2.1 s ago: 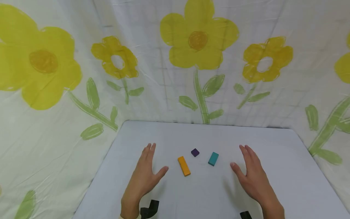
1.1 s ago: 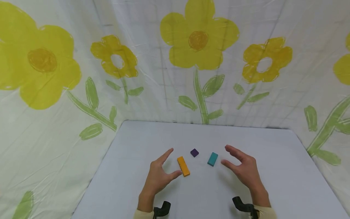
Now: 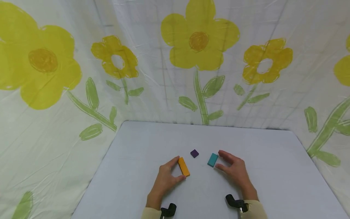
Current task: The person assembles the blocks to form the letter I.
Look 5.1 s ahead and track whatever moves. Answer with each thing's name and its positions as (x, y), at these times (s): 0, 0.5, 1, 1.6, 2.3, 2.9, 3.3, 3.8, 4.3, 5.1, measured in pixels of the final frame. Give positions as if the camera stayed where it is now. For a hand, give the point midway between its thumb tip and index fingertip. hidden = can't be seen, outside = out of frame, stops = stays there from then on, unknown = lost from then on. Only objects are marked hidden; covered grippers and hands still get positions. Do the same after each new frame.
long orange block: (184, 167) (184, 166) (184, 166) (184, 167) (192, 167) (195, 170) stops
teal rectangular block: (213, 160) (213, 159) (213, 159) (215, 160) (217, 165) (209, 177) (202, 188) (196, 195) (196, 195) (195, 189)
left hand: (180, 167) (181, 167) (181, 167) (180, 167) (189, 167) (193, 169) (193, 170) (193, 167) stops
right hand: (214, 159) (213, 159) (212, 159) (215, 159) (216, 164) (208, 175) (201, 186) (193, 195) (195, 198) (193, 192)

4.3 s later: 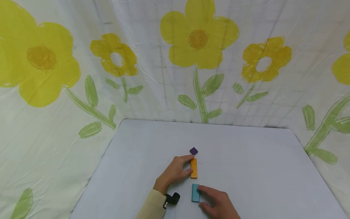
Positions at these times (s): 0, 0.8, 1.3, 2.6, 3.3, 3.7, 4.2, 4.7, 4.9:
teal rectangular block: (195, 193) (194, 187) stops
left hand: (191, 163) (192, 164) (192, 164) (192, 163) (190, 174) (193, 179) stops
right hand: (194, 196) (192, 189) (193, 187) (194, 185) (208, 161) (204, 151) (197, 149) (194, 150) (193, 150)

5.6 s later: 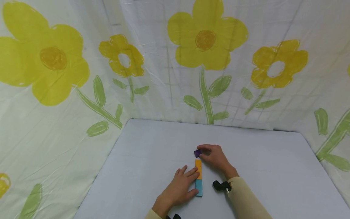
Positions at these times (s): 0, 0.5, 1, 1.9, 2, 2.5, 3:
right hand: (196, 152) (196, 153) (197, 154) (201, 170) (201, 173) stops

